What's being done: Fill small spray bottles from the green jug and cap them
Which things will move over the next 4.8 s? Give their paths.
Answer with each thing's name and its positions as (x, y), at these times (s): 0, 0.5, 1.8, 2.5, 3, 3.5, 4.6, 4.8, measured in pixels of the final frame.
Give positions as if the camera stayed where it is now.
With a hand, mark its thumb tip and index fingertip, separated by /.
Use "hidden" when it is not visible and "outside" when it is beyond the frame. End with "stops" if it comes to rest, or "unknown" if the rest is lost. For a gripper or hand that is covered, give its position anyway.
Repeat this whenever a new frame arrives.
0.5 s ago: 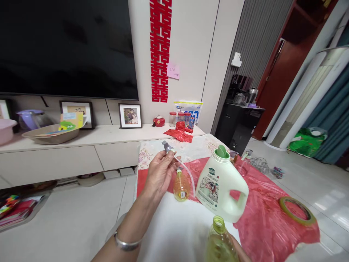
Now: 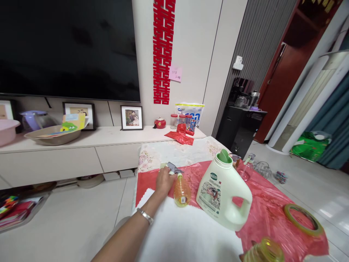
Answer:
yellow ribbed spray bottle: (263, 253) hidden (255, 168) (254, 165) (254, 164) (253, 163) (251, 161) (252, 160)
left hand: (176, 173)/(172, 172) (172, 182)/(171, 177) (171, 187)/(172, 181) stops

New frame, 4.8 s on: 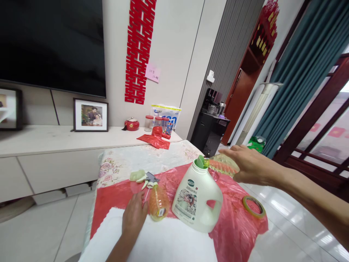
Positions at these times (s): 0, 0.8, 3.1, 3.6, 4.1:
yellow ribbed spray bottle: (224, 164) (223, 162) hidden (191, 257) (189, 254)
grey and green trigger spray head: (151, 178) (151, 178) (144, 180) (144, 173) (142, 177)
left hand: (144, 200)/(144, 194) (144, 200)/(145, 193) (139, 181)/(137, 182) (138, 184)/(137, 183) (139, 189)/(134, 191)

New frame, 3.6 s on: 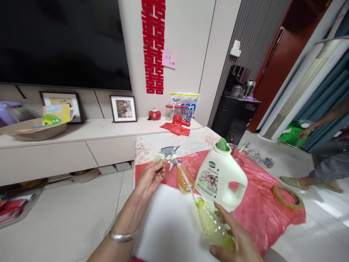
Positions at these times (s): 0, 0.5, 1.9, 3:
yellow ribbed spray bottle: (213, 224) (211, 222) (198, 217) (162, 184)
grey and green trigger spray head: (168, 153) (166, 155) (179, 181) (168, 164)
left hand: (164, 162)/(163, 161) (165, 165)/(161, 166) (177, 192)/(174, 198) (165, 166)/(163, 167)
right hand: (215, 244)/(216, 204) (212, 242)/(214, 204) (196, 233)/(201, 198) (171, 198)/(172, 174)

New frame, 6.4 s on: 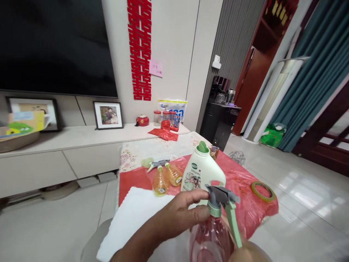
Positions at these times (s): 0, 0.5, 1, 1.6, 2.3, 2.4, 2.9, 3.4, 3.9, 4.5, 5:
pink translucent spray bottle: (210, 241) (198, 236) (197, 231) (194, 221) (246, 201) (246, 188) (226, 157) (224, 154) (224, 153) (223, 151) (223, 150)
grey and green trigger spray head: (220, 199) (199, 184) (196, 182) (184, 167) (156, 188) (155, 193) (149, 201) stops
left hand: (215, 212)/(222, 199) (209, 209)/(203, 188) (206, 202)/(197, 190) (195, 178)/(186, 172) (158, 193)/(158, 189) (156, 197)/(156, 194) (151, 204)/(153, 200) stops
right hand: outside/(202, 215) outside/(190, 204) (203, 256)/(190, 198) (191, 242)/(191, 193) (242, 210)/(243, 177) (239, 197)/(243, 168) (225, 166)/(225, 144) (229, 162)/(220, 143) (233, 159)/(220, 141) (235, 155)/(218, 141) (237, 153)/(218, 141)

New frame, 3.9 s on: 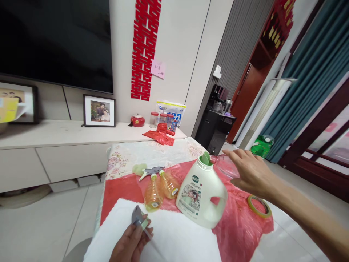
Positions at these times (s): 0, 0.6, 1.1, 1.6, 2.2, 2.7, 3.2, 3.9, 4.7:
pink translucent spray bottle: (227, 166) (226, 164) (226, 163) (226, 160) (226, 157) (227, 150) (226, 147) (219, 254) (189, 255)
grey and green trigger spray head: (139, 218) (139, 217) (139, 217) (138, 218) (138, 217) (138, 218) (138, 218) (133, 211) (160, 224)
left hand: (145, 225)/(144, 220) (144, 224)/(144, 218) (144, 225)/(144, 219) (143, 224)/(145, 219) (141, 225)/(144, 218) (141, 225)/(145, 218) (142, 225)/(144, 219) (139, 216)/(139, 210) (167, 235)/(169, 222)
right hand: (239, 174)/(224, 153) (241, 171)/(223, 153) (243, 169)/(223, 153) (242, 167)/(222, 153) (239, 157)/(221, 152) (228, 153)/(219, 151) (225, 153)/(217, 149) outside/(210, 221) outside/(184, 223)

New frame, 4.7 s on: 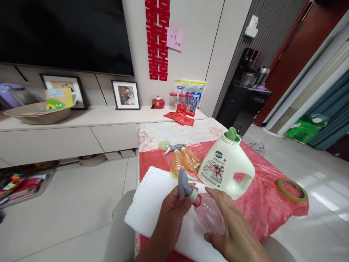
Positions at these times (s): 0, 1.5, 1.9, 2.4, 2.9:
pink translucent spray bottle: (210, 214) (189, 208) (186, 208) (167, 187) (164, 159)
grey and green trigger spray head: (185, 186) (174, 174) (174, 172) (163, 159) (163, 137)
left hand: (192, 195)/(193, 187) (179, 187)/(180, 178) (176, 182)/(180, 179) (164, 167)/(165, 160) (166, 144)/(166, 141)
right hand: (214, 234)/(206, 190) (187, 225)/(193, 185) (183, 219)/(191, 184) (164, 192)/(171, 167) (165, 165)/(169, 147)

